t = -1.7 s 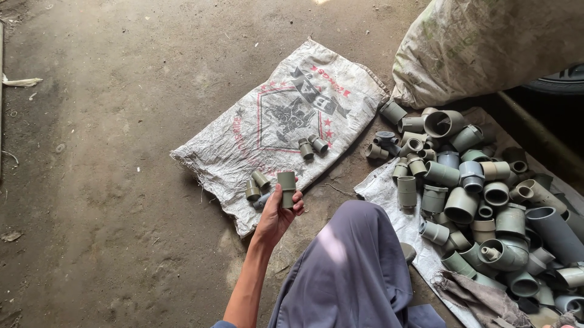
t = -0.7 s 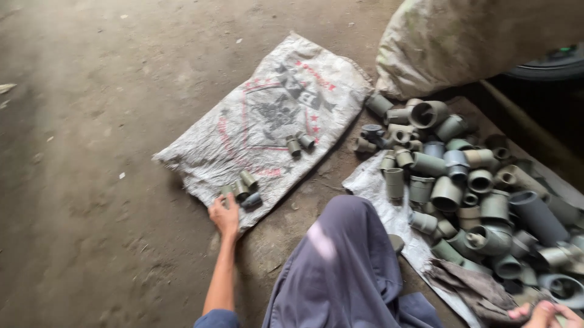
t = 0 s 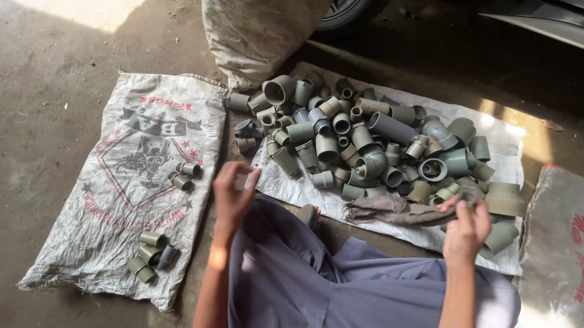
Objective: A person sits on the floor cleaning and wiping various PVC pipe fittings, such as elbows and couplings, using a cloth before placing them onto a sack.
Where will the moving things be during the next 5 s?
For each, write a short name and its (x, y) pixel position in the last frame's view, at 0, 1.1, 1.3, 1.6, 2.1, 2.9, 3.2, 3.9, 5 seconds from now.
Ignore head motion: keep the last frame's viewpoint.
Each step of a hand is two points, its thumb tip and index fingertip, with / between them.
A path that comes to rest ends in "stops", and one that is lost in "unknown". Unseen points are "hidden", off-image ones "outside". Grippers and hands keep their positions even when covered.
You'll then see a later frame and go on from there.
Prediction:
gray-green PVC reducer fitting: (341, 176) (355, 172) (356, 195) (354, 202) (350, 198) (358, 205) (361, 212) (360, 211) (362, 201)
brown-gray cleaning cloth: (401, 210) (395, 206) (380, 209) (371, 218) (367, 223) (372, 225) (378, 225) (383, 230) (368, 221)
left hand: (262, 172)/(252, 172) (362, 183)/(347, 165) (360, 199)/(359, 187) (352, 202)/(356, 192) (346, 196)/(349, 185) (365, 214)/(364, 193) (369, 223)/(366, 196) (368, 225)/(360, 193) (358, 206)/(359, 189)
right hand: (459, 203)/(462, 196) (432, 197)/(427, 190) (386, 205)/(387, 196) (373, 205)/(374, 205) (375, 209)/(373, 210) (378, 208)/(376, 208) (386, 206)/(383, 207) (384, 212)/(384, 210) (376, 209)/(372, 209)

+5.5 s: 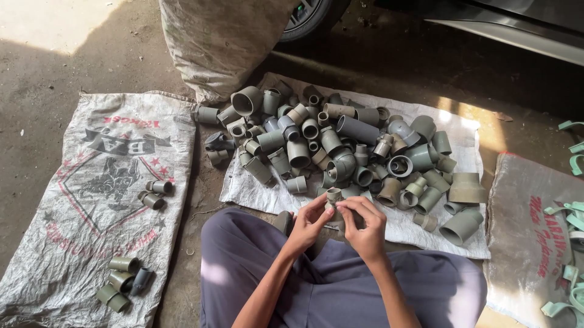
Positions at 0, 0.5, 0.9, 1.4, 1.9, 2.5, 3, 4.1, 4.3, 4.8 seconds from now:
gray-green PVC reducer fitting: (333, 200) (336, 206) (331, 200) (327, 197) (325, 195) (320, 192) (324, 193) stops
brown-gray cleaning cloth: (339, 221) (352, 230) (339, 222) (333, 222) (332, 220) (331, 219) (334, 221) (336, 221) (331, 222) (337, 221)
left hand: (333, 210)/(333, 189) (333, 211)/(334, 191) (330, 203)/(329, 182) (323, 202)/(318, 199) (316, 197)/(317, 195) (313, 194)/(314, 191) (315, 195)/(318, 193) (322, 201)/(322, 204) (328, 204)/(327, 203) (321, 198)/(326, 200)

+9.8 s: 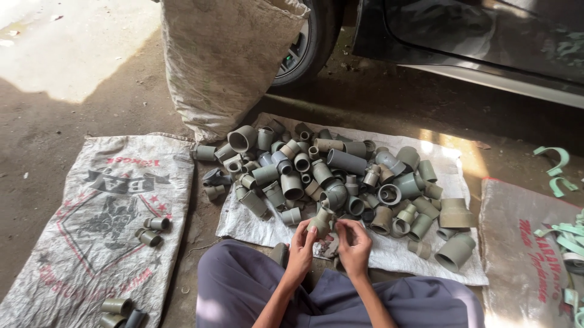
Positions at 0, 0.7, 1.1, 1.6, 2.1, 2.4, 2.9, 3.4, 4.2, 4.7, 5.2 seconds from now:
left hand: (315, 226)/(321, 221) (316, 226)/(321, 232) (313, 225)/(320, 225) (317, 228)/(317, 229) (320, 228)/(318, 216) (320, 229)/(317, 221) (315, 226)/(319, 218) (315, 226)/(325, 223) (316, 227)/(319, 221) (313, 226)/(320, 218) (315, 226)/(323, 233)
right hand: (338, 225)/(337, 222) (331, 229)/(330, 228) (334, 226)/(332, 225) (334, 228)/(333, 226) (329, 230)/(326, 225) (329, 229)/(329, 224) (331, 230)/(331, 224) stops

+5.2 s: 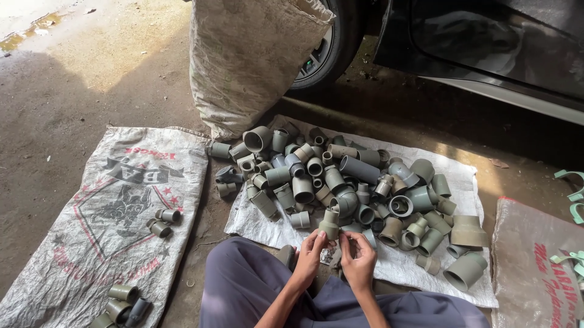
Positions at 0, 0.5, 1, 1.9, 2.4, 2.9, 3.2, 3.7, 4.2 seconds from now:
gray-green PVC reducer fitting: (329, 225) (335, 227) (337, 231) (326, 228) (330, 232) (316, 224) (318, 224) (334, 234) (334, 229)
brown-gray cleaning cloth: (334, 256) (339, 257) (346, 253) (339, 258) (340, 261) (329, 258) (333, 252) (339, 259) (333, 254)
left hand: (325, 232)/(333, 240) (330, 236)/(338, 238) (337, 242)/(337, 228) (334, 239)/(333, 220) (337, 243)/(337, 234) (322, 232)/(325, 229) (324, 233)/(324, 236) (342, 247)/(340, 240) (317, 230)/(324, 218)
right hand: (342, 237)/(342, 235) (349, 235)/(348, 232) (353, 231)/(352, 228) (337, 239)/(343, 236) (337, 241)/(346, 233) (327, 246)/(335, 237) (335, 240)/(336, 232) (341, 242)/(344, 235) (343, 244)/(344, 236)

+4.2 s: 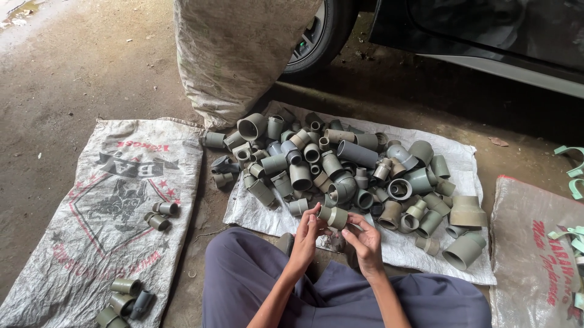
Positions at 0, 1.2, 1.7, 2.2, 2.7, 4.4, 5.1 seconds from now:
gray-green PVC reducer fitting: (333, 216) (343, 220) (349, 220) (362, 213) (338, 206) (93, 310) (104, 297)
brown-gray cleaning cloth: (332, 241) (321, 197) (305, 176) (232, 168) (243, 199) hidden hidden
left hand: (316, 218)/(323, 205) (302, 156)/(306, 162) (244, 113)/(253, 121) (214, 79)/(223, 89) (327, 199)/(327, 180) (94, 296)/(91, 305) (128, 240)/(125, 243)
right hand: (343, 231)/(343, 223) (330, 224)/(340, 209) (337, 219)/(340, 205) (353, 218)/(360, 205) (331, 220)/(342, 195) unknown

